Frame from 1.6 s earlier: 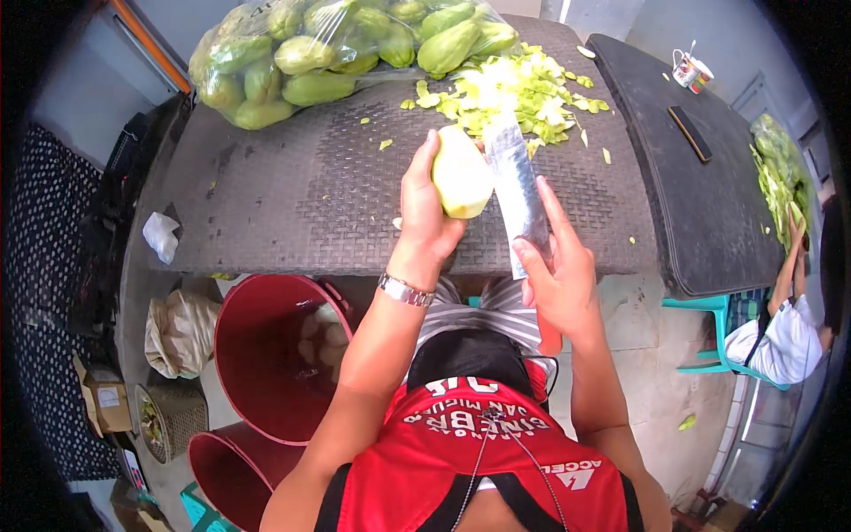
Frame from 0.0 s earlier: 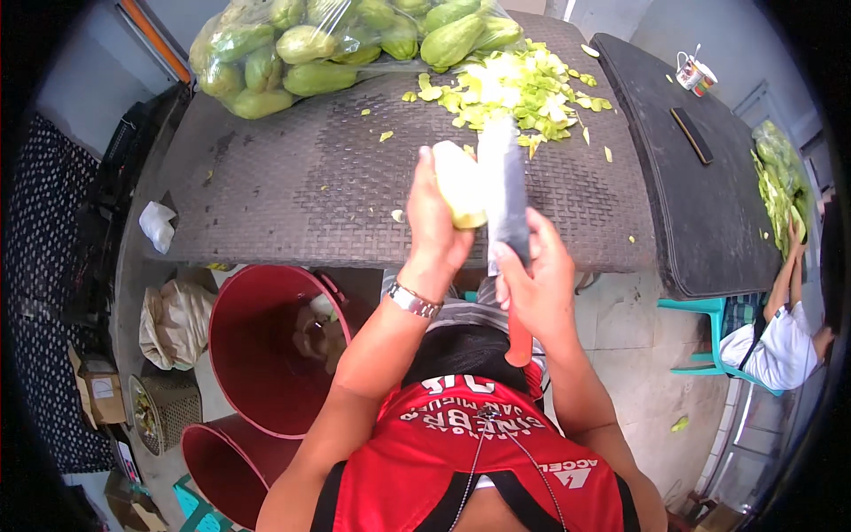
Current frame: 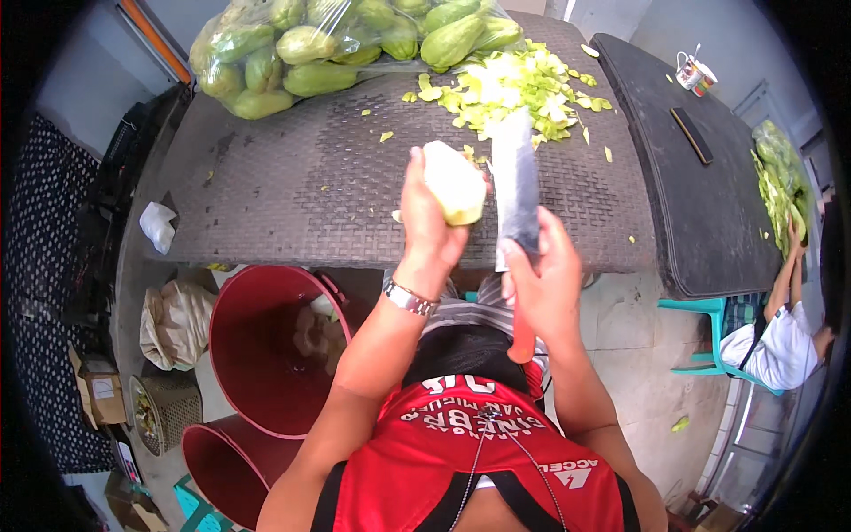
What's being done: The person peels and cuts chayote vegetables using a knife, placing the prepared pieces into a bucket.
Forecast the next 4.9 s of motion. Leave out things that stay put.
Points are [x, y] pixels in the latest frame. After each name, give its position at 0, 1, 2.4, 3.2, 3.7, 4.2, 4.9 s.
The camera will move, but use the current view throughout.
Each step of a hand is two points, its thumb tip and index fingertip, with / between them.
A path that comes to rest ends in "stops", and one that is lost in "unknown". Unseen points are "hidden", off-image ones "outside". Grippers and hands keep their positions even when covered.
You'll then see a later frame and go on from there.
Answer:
large knife with orange handle: [519, 215] [440, 222] [530, 109] [497, 206] [495, 204] [496, 219] [494, 216]
peeled pale chayote: [455, 182] [444, 180] [446, 158] [438, 162] [440, 164] [451, 172] [458, 188]
left hand: [415, 151]/[455, 148] [381, 156]/[441, 150] [414, 121]/[453, 132] [408, 117]/[440, 121] [408, 117]/[443, 121] [425, 127]/[465, 129] [434, 145]/[474, 150]
right hand: [506, 246]/[524, 206] [470, 290]/[470, 244] [510, 128]/[527, 114] [503, 245]/[514, 189] [503, 242]/[515, 183] [496, 257]/[512, 199] [498, 247]/[507, 199]

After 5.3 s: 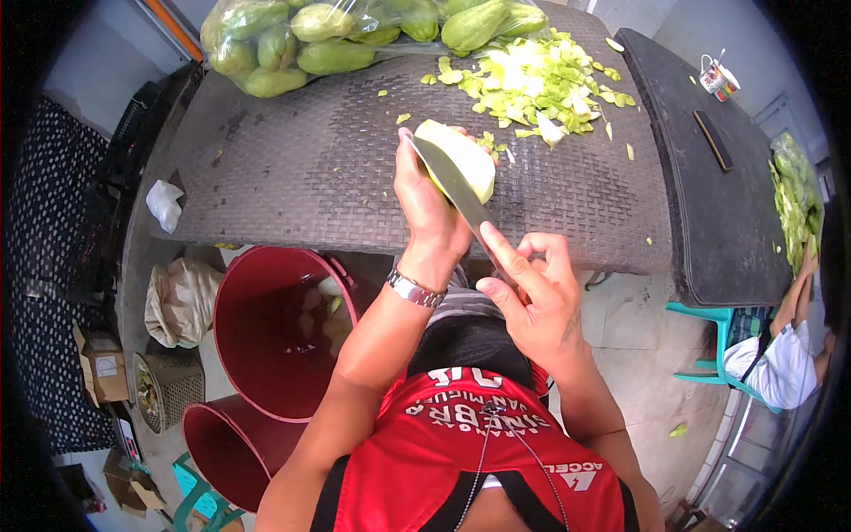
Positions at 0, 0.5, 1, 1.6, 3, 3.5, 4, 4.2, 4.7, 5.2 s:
large knife with orange handle: [465, 202] [454, 212] [459, 199] [470, 194] [555, 145] [526, 191] [590, 120] [593, 124] [526, 199] [521, 204]
peeled pale chayote: [461, 158] [459, 164] [480, 182] [489, 182] [464, 167] [476, 165] [473, 175] stops
left hand: [399, 133]/[458, 130] [395, 137]/[458, 134] [419, 161]/[478, 154] [428, 158]/[485, 163] [437, 127]/[476, 138] [452, 124]/[483, 128] [451, 133]/[485, 142] [444, 129]/[483, 140] [445, 128]/[480, 132] [448, 127]/[484, 129]
right hand: [485, 283]/[488, 232] [482, 287]/[481, 242] [485, 270]/[486, 229] [493, 249]/[500, 197] [556, 166]/[573, 124] [526, 226]/[540, 173] [582, 142]/[592, 113] [585, 152]/[595, 117] [529, 237]/[543, 176] [522, 240]/[537, 178]

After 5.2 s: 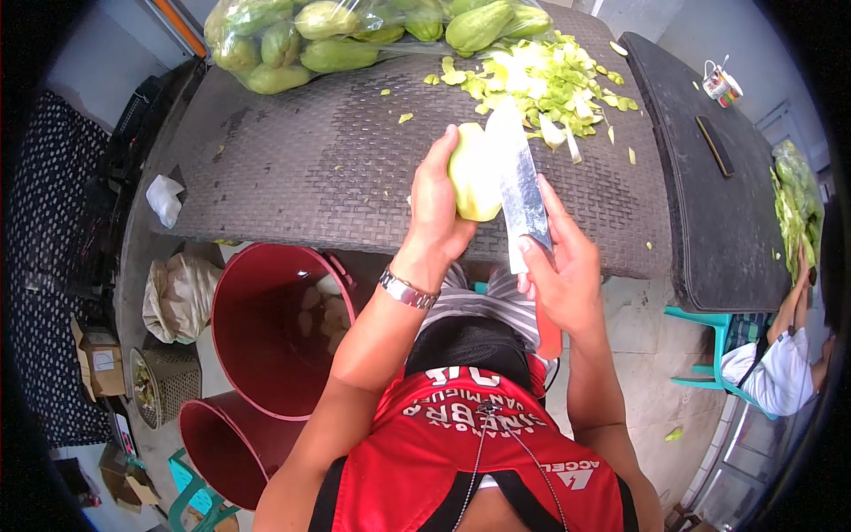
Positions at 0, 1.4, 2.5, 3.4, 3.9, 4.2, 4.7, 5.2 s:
large knife with orange handle: [523, 206] [514, 215] [455, 205] [459, 191] [459, 195] [464, 189] [475, 159] [526, 122]
peeled pale chayote: [475, 173] [480, 188] [463, 166] [486, 182] [471, 171] [471, 168] [449, 151] [445, 158]
left hand: [452, 128]/[488, 131] [466, 137]/[498, 144] [399, 144]/[464, 132] [424, 170]/[480, 156] [413, 153]/[465, 143] [423, 148]/[467, 143] [408, 124]/[452, 128] [409, 123]/[453, 129]
right hand: [524, 243]/[540, 181] [512, 244]/[526, 193] [489, 262]/[500, 264] [485, 242]/[504, 245] [488, 245]/[506, 246] [489, 239]/[508, 241] [495, 206]/[514, 217] [511, 176]/[546, 172]

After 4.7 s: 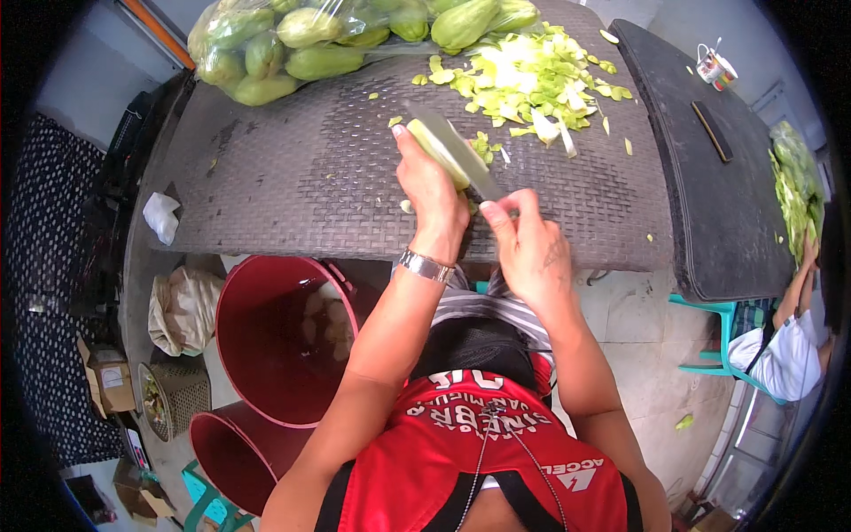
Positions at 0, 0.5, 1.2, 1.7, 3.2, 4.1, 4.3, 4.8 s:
large knife with orange handle: [465, 160] [516, 118] [465, 120] [542, 42] [490, 51] [492, 62] [495, 145] [528, 82]
peeled pale chayote: [439, 153] [435, 161] [268, 356] hidden hidden hidden hidden hidden
green unpeeled chayote: hidden hidden hidden hidden hidden [397, 125] [358, 125] [329, 152]
left hand: [395, 128]/[441, 129] [396, 127]/[441, 131] [272, 340]/[269, 346] [227, 194]/[226, 189] [396, 13]/outside [409, 145]/[379, 111] [369, 141]/[340, 121] [322, 162]/[349, 126]
right hand: [488, 207]/[509, 216] [503, 175]/[540, 168] [483, 173]/[511, 151] [547, 81]/[552, 71] [521, 101]/[530, 86] [515, 96]/[541, 100] [536, 160]/[568, 152] [549, 102]/[569, 96]

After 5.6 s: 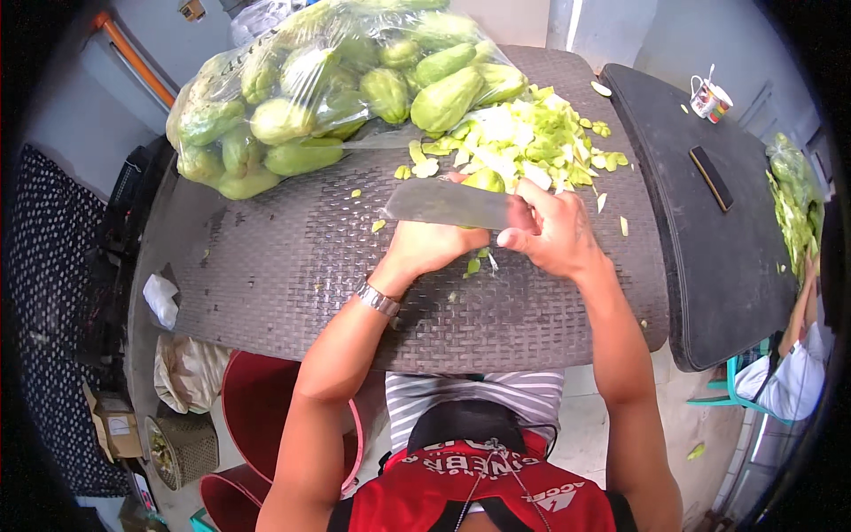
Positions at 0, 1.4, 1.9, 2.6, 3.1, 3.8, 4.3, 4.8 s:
large knife with orange handle: [465, 206] [512, 136] [479, 191] [493, 169] [558, 169] [474, 187] [454, 220] [552, 153]
green unpeeled chayote: [483, 185] [423, 238] [471, 211] [478, 192] [462, 189] [454, 192] [481, 187] [477, 173]
left hand: [492, 228]/[480, 206] [442, 265]/[409, 200] [507, 228]/[491, 186] [501, 221]/[483, 189] [476, 200]/[478, 180] [486, 198]/[455, 154] [515, 229]/[475, 171] [501, 204]/[472, 152]
right hand: [490, 245]/[525, 217] [532, 173]/[553, 197] [507, 224]/[532, 210] [514, 202]/[541, 200] [588, 153]/[548, 213] [497, 228]/[525, 213] [481, 250]/[517, 216] [569, 159]/[552, 210]

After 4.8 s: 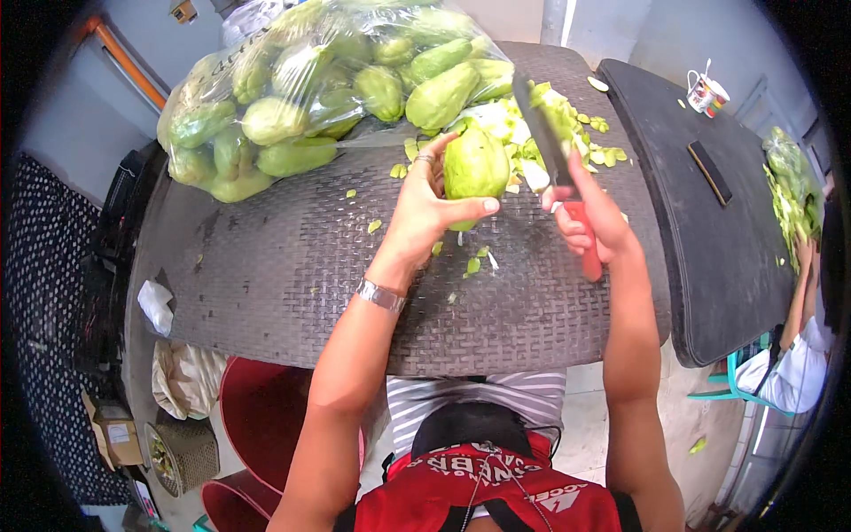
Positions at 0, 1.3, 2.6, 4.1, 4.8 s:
large knife with orange handle: [551, 149] [503, 167] [551, 127] [438, 229] [486, 155]
green unpeeled chayote: [475, 170] [470, 193] [435, 160] [464, 178] [476, 204]
left hand: [500, 202]/[468, 149] [493, 227]/[470, 172] [405, 147]/[449, 142] [432, 153]/[467, 152] [456, 159]/[485, 175]
right hand: [568, 155]/[551, 207] [528, 199]/[556, 203] [532, 169]/[543, 172] [465, 253]/[509, 214] [514, 189]/[548, 183]

